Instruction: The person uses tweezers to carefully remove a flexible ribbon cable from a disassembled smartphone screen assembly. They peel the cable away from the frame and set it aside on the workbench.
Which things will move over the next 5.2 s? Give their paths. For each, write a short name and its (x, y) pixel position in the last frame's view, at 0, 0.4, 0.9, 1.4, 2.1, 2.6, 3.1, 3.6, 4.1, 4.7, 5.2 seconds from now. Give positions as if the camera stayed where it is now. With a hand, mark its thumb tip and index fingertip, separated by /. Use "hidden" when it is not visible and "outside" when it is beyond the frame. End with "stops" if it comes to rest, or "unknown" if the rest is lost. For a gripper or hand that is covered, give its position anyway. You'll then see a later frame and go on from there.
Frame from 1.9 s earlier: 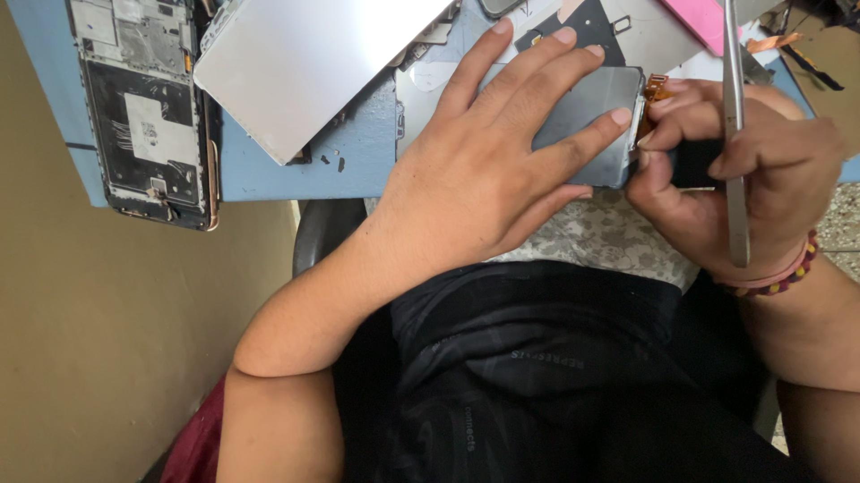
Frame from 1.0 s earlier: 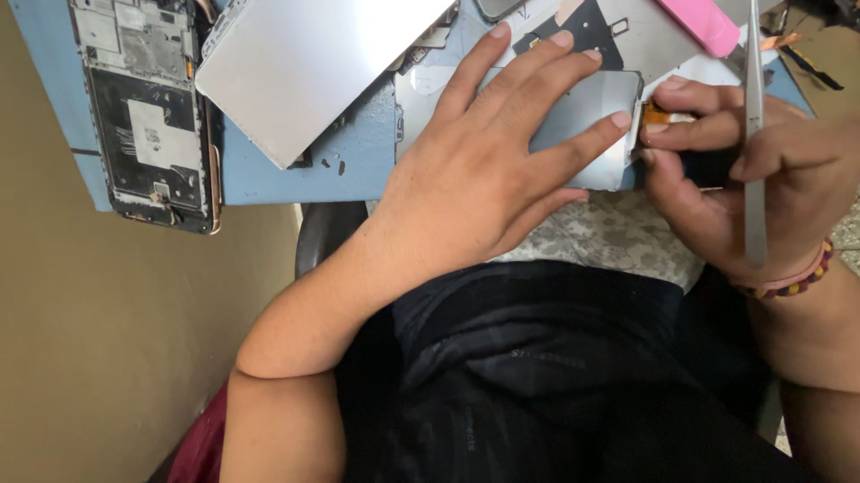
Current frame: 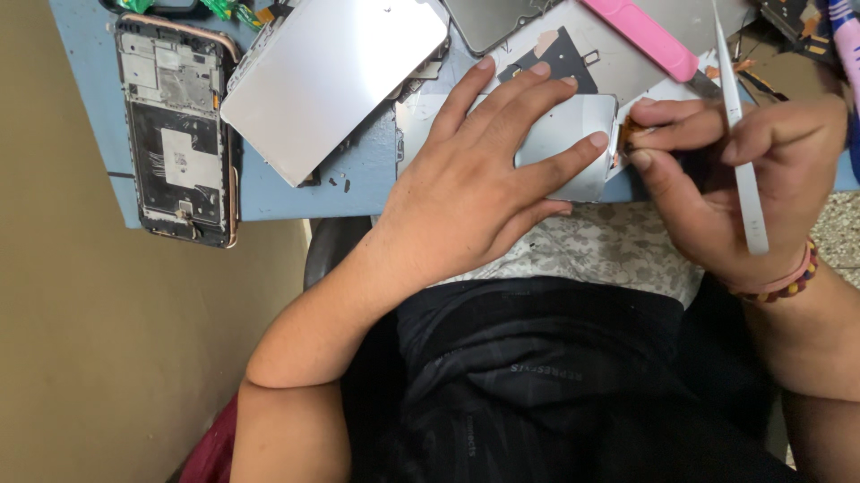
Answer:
silver metal tweezers: (735, 126) (740, 118) (757, 105) (772, 98) (780, 91) (828, 81) (803, 103) (853, 93) (815, 101) (765, 110) (757, 164)
orange and black flex ribbon cable: (636, 137) (634, 136) (637, 131) (644, 131) (648, 129) (685, 111) (659, 128) (696, 118) outside hidden hidden
left hand: (567, 213)/(602, 141) (568, 213)/(597, 142) (569, 212)/(605, 141) (566, 214)/(606, 143) (566, 215)/(605, 144) (567, 215)/(596, 146) (565, 211)/(594, 140) (564, 211)/(591, 147) stops
right hand: (624, 138)/(722, 113) (636, 139)/(729, 122) (659, 140)/(747, 122) (667, 131)/(764, 118) (678, 119)/(772, 110) (714, 101)/(749, 94) (690, 124)/(778, 126) (736, 117)/(759, 94) (816, 45)/(792, 8) (834, 176)/(746, 142) (719, 152)/(744, 142)

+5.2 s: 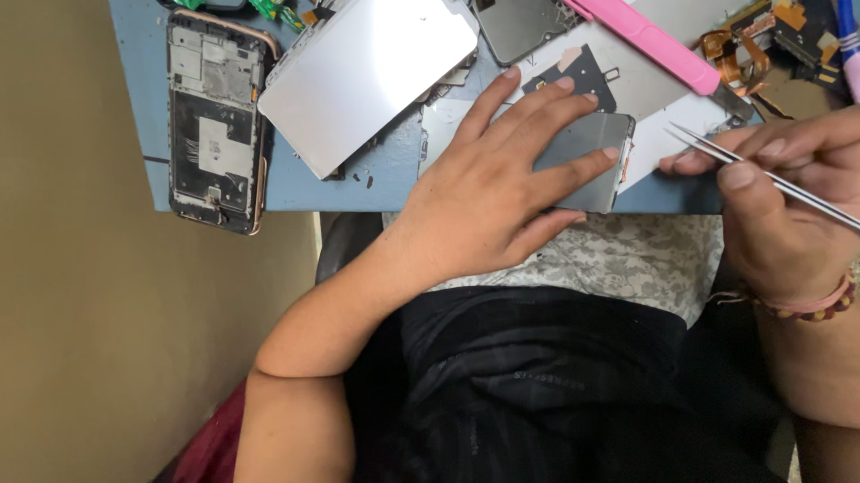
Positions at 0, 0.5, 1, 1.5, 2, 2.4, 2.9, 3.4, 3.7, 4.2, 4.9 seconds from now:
silver metal tweezers: (771, 180) (744, 213) (748, 216) (742, 215) (720, 217) (716, 214) (705, 218) (704, 221) (713, 223) (740, 215) (741, 218)
left hand: (580, 216)/(608, 156) (581, 218)/(605, 158) (580, 215)/(609, 152) (580, 215)/(606, 154) (578, 213)/(602, 156) (578, 213)/(604, 154) (575, 214)/(612, 132) (573, 214)/(605, 133) stops
right hand: (735, 167)/(759, 158) (683, 190)/(719, 178) (682, 186)/(720, 182) (672, 181)/(712, 184) (660, 187)/(700, 192) (654, 187)/(689, 194) (643, 195)/(681, 197) (643, 197)/(683, 201) (654, 193)/(694, 195) (674, 185)/(713, 183) (674, 191)/(709, 185)

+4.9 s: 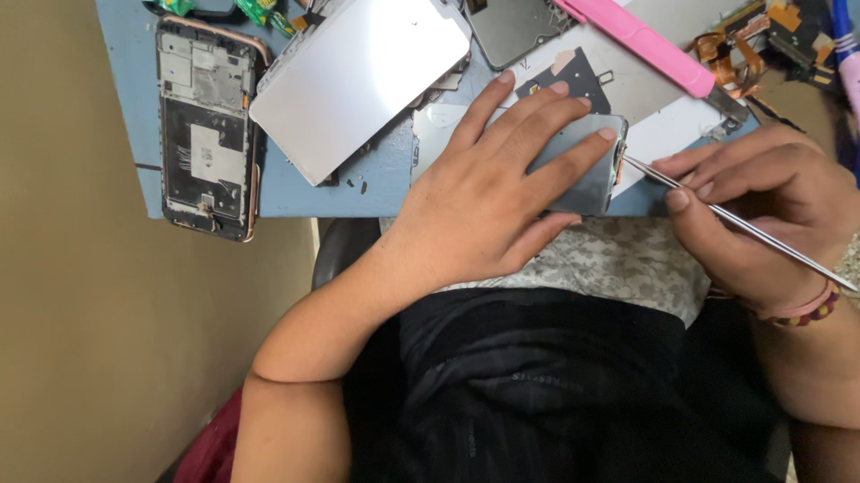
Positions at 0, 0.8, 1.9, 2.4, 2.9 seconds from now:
silver metal tweezers: (740, 223) (738, 215) (740, 208) (729, 208) (729, 207)
left hand: (574, 218)/(604, 133) (585, 229)/(596, 145) (585, 235)/(603, 155) stops
right hand: (673, 195)/(709, 189) (680, 186)/(711, 179) (702, 191)/(680, 176) (691, 186)/(670, 179) (687, 181)/(672, 174)

